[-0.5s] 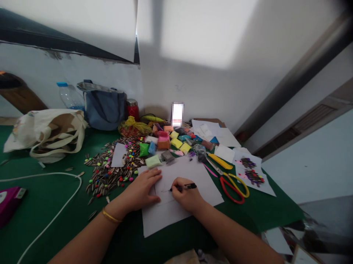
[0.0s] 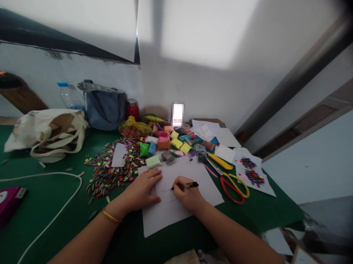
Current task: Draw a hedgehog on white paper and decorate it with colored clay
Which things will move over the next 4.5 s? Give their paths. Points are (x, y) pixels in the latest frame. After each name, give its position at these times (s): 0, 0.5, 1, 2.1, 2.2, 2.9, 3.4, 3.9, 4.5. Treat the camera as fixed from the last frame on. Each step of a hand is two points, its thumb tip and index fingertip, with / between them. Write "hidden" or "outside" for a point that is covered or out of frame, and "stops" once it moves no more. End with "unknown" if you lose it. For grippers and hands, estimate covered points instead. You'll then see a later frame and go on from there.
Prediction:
right hand: (177, 185)/(174, 189) (172, 182)/(169, 183) (171, 183)/(168, 184) (173, 182)/(170, 183) stops

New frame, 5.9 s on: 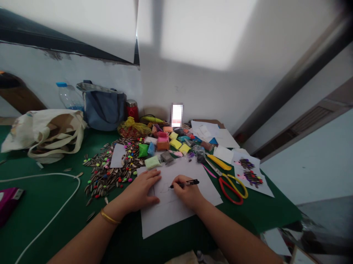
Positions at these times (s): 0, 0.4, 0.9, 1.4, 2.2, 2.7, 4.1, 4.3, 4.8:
black pen: (184, 184) (180, 184) (180, 184) (187, 179) (197, 178) (187, 190) (197, 179) stops
right hand: (175, 184)/(172, 186) (170, 184)/(167, 184) (171, 183)/(167, 183) (179, 177)/(175, 177) (189, 177)/(186, 180) (177, 190)/(172, 189) (189, 178)/(187, 180) stops

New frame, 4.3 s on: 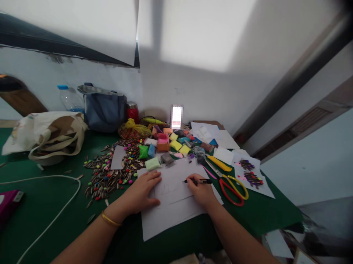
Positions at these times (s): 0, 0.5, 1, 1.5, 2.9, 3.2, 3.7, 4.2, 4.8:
black pen: (197, 181) (198, 181) (198, 181) (198, 181) (191, 190) stops
right hand: (189, 180)/(187, 182) (190, 180)/(188, 183) (191, 181)/(188, 184) (190, 180)/(188, 183) (182, 189)/(178, 190) (179, 190)/(176, 191) stops

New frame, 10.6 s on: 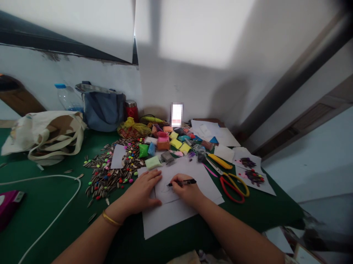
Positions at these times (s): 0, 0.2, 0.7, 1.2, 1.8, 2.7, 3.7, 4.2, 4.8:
black pen: (182, 183) (182, 183) (182, 182) (180, 188) (180, 187) (182, 181) (186, 180) (193, 176) (193, 173)
right hand: (174, 183)/(171, 185) (174, 182)/(171, 184) (174, 182)/(171, 184) (171, 189)/(167, 190) (172, 189)/(168, 190) (174, 181)/(170, 182) (178, 179)/(175, 181) (183, 174)/(180, 176) (184, 176)/(180, 174)

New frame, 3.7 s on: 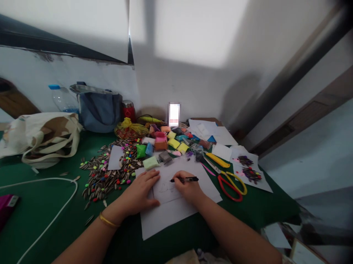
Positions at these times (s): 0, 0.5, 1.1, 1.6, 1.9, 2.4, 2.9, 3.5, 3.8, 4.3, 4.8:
black pen: (184, 180) (190, 175) (191, 173) (184, 183) (185, 183) (185, 185) (186, 185) (187, 183) (186, 183) stops
right hand: (176, 179)/(173, 181) (181, 174)/(178, 176) (182, 175)/(178, 174) (176, 184)/(173, 185) (177, 183)/(174, 185) (177, 185)/(174, 186) (179, 185)/(175, 187) (178, 183)/(175, 184) (178, 183)/(175, 183) (178, 181)/(174, 181) (177, 180)/(173, 178)

